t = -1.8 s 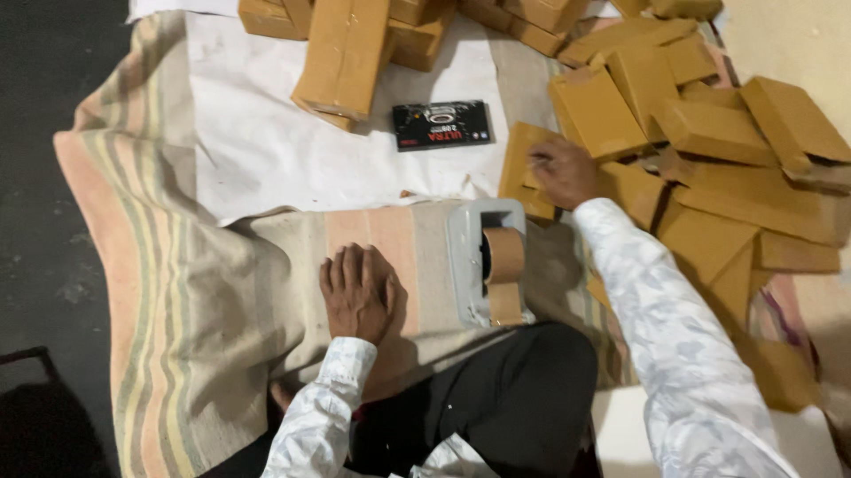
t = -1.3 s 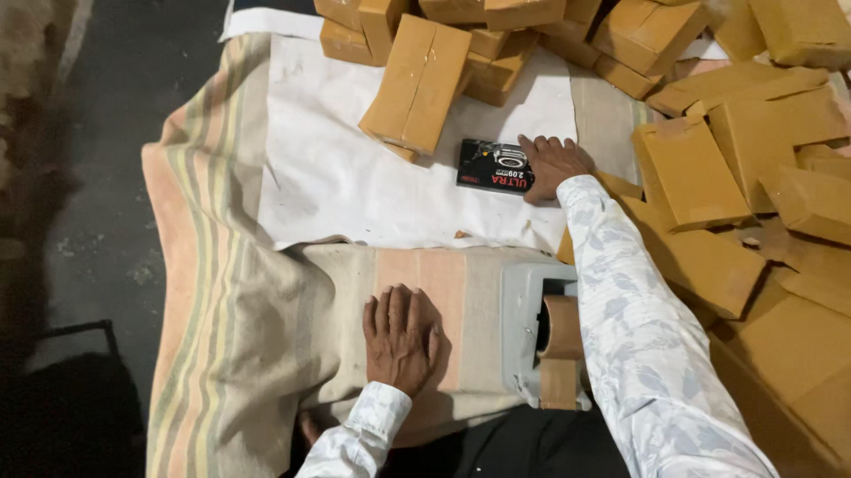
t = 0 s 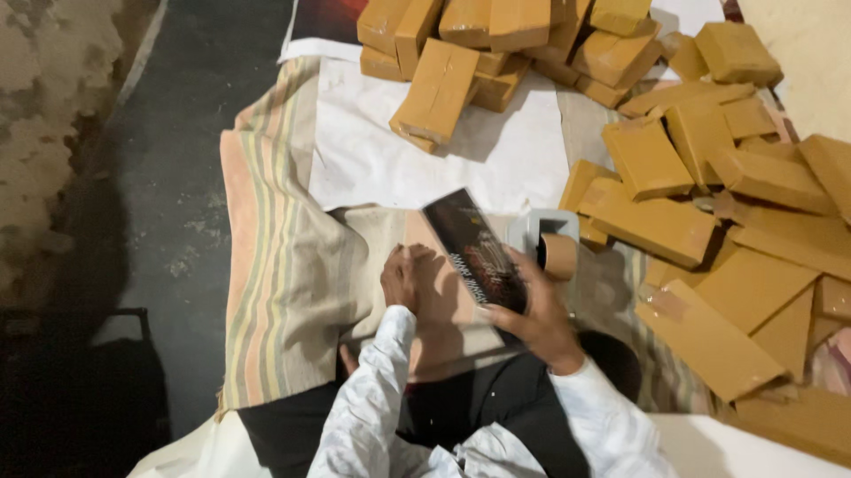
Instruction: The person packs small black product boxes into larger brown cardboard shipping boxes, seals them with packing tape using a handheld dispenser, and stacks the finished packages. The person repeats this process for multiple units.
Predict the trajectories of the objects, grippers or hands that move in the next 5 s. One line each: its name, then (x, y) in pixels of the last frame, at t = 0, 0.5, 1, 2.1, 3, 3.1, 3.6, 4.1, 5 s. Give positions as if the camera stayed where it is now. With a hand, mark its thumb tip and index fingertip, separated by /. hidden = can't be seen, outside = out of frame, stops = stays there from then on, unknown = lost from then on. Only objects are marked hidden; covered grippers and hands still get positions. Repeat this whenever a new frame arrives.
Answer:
black ULTRA product box: (475, 252) (442, 271) (449, 259) (441, 273) (450, 262) (454, 263) (449, 262) (451, 260) (457, 261)
left hand: (405, 250)/(423, 252) (426, 264)/(407, 237) (456, 295)/(457, 234) (456, 293)/(461, 244) (443, 292)/(412, 245) (444, 290)/(416, 244) (438, 292)/(410, 245) (439, 290)/(411, 245) (445, 289)/(410, 248)
right hand: (488, 310)/(501, 246) (435, 320)/(474, 280) (469, 353)/(471, 340) (466, 352)/(472, 307) (525, 354)/(540, 349) (510, 356)/(519, 352) (441, 287)/(462, 247) stops

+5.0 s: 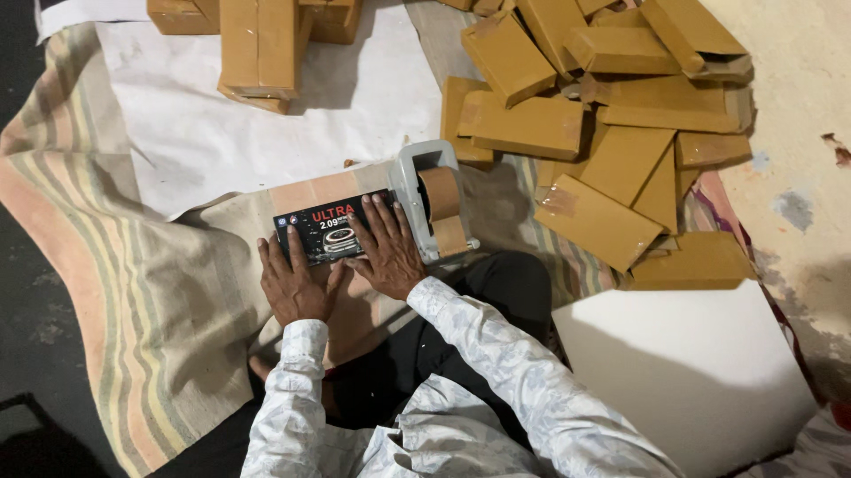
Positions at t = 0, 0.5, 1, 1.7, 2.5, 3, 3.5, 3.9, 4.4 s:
black ULTRA product box: (338, 230) (334, 228) (333, 228) (327, 230) (330, 232) (332, 230) (325, 222) (327, 223) (346, 246)
left hand: (346, 260)/(291, 229) (344, 259)/(286, 231) (341, 261)/(286, 230) (336, 261)/(278, 230) (337, 262)/(281, 230) (337, 261)/(282, 232) (327, 255)/(275, 225) (322, 252)/(274, 222) (324, 232)/(285, 209)
right hand: (348, 263)/(351, 214) (352, 272)/(351, 224) (349, 267)/(348, 223) (343, 269)/(342, 226) (346, 271)/(344, 226) (359, 288)/(357, 251) (357, 282)/(349, 237) (356, 284)/(350, 234) (410, 222)/(404, 203)

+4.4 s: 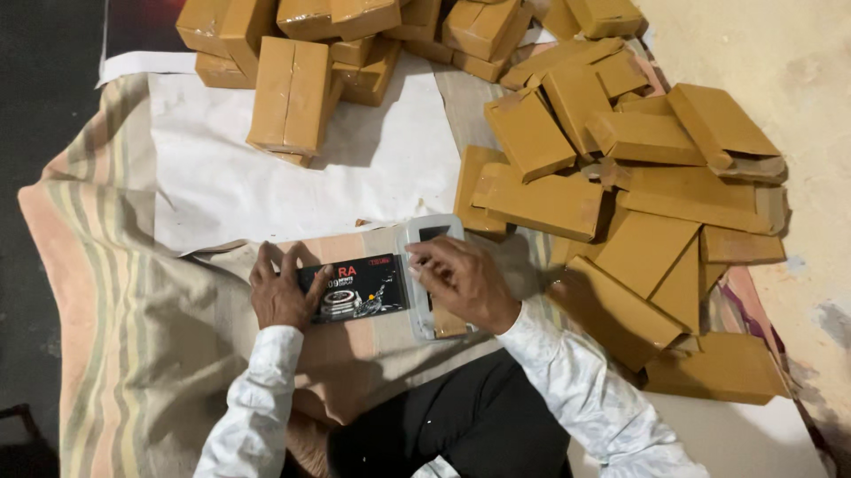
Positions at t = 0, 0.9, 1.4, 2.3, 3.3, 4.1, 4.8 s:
black ULTRA product box: (350, 288) (364, 259) (363, 257) (356, 283) (353, 298) (351, 294) (349, 291)
flattened brown carton: hidden hidden hidden (598, 58) (583, 69) (680, 13) hidden
small brown carton: (642, 138) (642, 138) (642, 138) (642, 138) (642, 138) (642, 138) (616, 82)
right hand: (412, 271)/(410, 253) (363, 293)/(345, 198) (367, 291)/(350, 202) (573, 87)/(617, 62) (561, 90)/(587, 75) (673, 27)/(690, 31) (608, 101)/(624, 90)

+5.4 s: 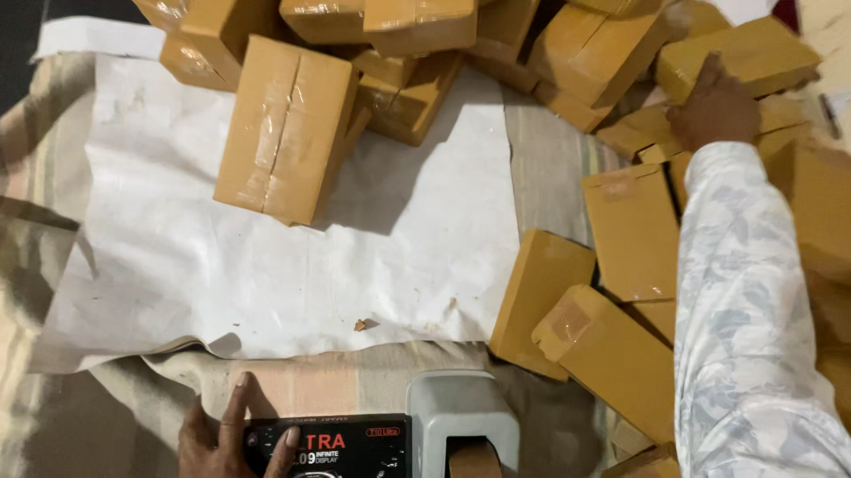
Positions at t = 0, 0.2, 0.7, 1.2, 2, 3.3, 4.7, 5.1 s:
black ULTRA product box: (327, 451) (321, 448) (309, 459) (301, 463) (320, 460) outside stops
yellow-brown cardboard shipping box: (738, 60) (711, 69) (712, 85) (714, 107) (716, 111) outside outside outside
left hand: (295, 434)/(247, 373) (284, 434)/(233, 378) (266, 444)/(219, 390) (256, 442)/(212, 396) (290, 429)/(233, 381) outside outside/(198, 415) outside/(171, 424)
right hand: (667, 108)/(719, 47) (677, 111)/(735, 48) (699, 143)/(720, 135) (632, 140)/(689, 75) (722, 144)/(749, 75) outside (260, 451)/(289, 419) (289, 449)/(329, 357)

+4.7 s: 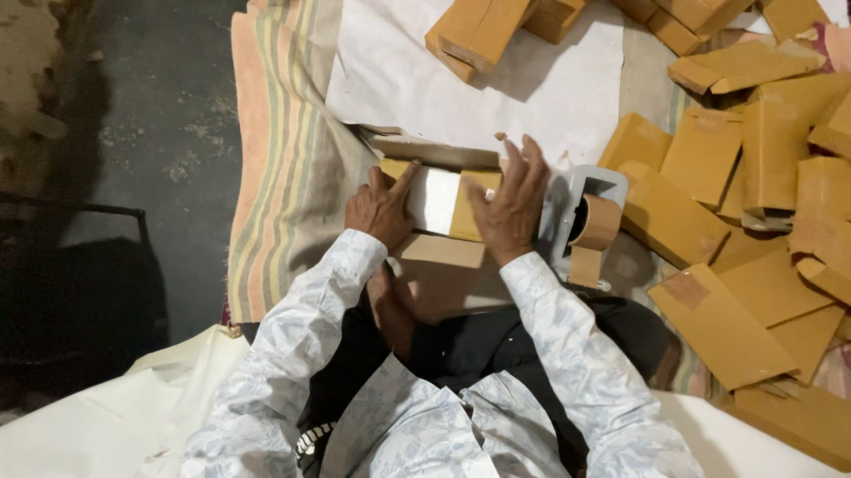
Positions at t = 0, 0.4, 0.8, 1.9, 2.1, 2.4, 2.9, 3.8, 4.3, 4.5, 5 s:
black ULTRA product box: (489, 199) (489, 199) (493, 211) (448, 196) (449, 196) (452, 207) (471, 208) hidden hidden hidden hidden
yellow-brown cardboard shipping box: (441, 202) (443, 200) (398, 191) (445, 214) (449, 219) (462, 216) (472, 209) (476, 208) (491, 203) stops
strip of brown packing tape: hidden hidden hidden hidden hidden hidden hidden hidden (599, 271) (596, 273) (607, 286)
left hand: (403, 218)/(416, 159) (389, 210)/(412, 149) (345, 202)/(373, 131) (418, 219)/(416, 154) (386, 218)/(398, 147) (388, 216)/(398, 143) (420, 214)/(414, 160) (480, 252)/(492, 185) (516, 269)/(562, 204) (520, 270)/(581, 225) (539, 253)/(590, 209)
right hand: (461, 182)/(510, 142) (469, 198)/(507, 149) (501, 204)/(507, 177) (457, 248)/(475, 164) (458, 251)/(471, 160) (477, 248)/(477, 175) (521, 228)/(538, 209) (512, 235)/(541, 221) (602, 265)/(603, 268) (602, 263)/(589, 265) (613, 281)/(608, 287)

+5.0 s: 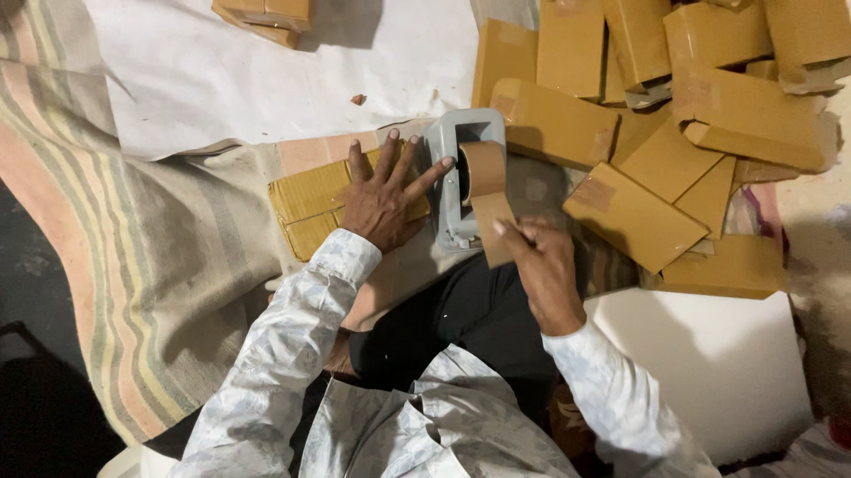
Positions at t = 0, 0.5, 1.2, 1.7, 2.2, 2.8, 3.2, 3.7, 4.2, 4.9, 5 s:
strip of brown packing tape: (497, 234) (487, 270) (433, 289) (356, 202) (347, 200) (360, 195) stops
left hand: (426, 222)/(450, 160) (423, 224)/(449, 161) (411, 240)/(364, 152) (366, 247)/(287, 182) (368, 251)/(303, 181) (366, 246)/(333, 185) (365, 247)/(285, 184) (367, 240)/(285, 179) (372, 245)/(289, 184) (366, 218)/(295, 174) (357, 209)/(306, 166)
right hand: (499, 227)/(500, 233) (489, 267)/(483, 276) (438, 294)/(436, 293) (358, 197)/(380, 187) (348, 198)/(372, 187) (399, 185)/(436, 146) (298, 180)/(297, 123) (297, 160)/(307, 106) (332, 138)/(348, 93) (373, 126)/(389, 136) (368, 131)/(386, 141)

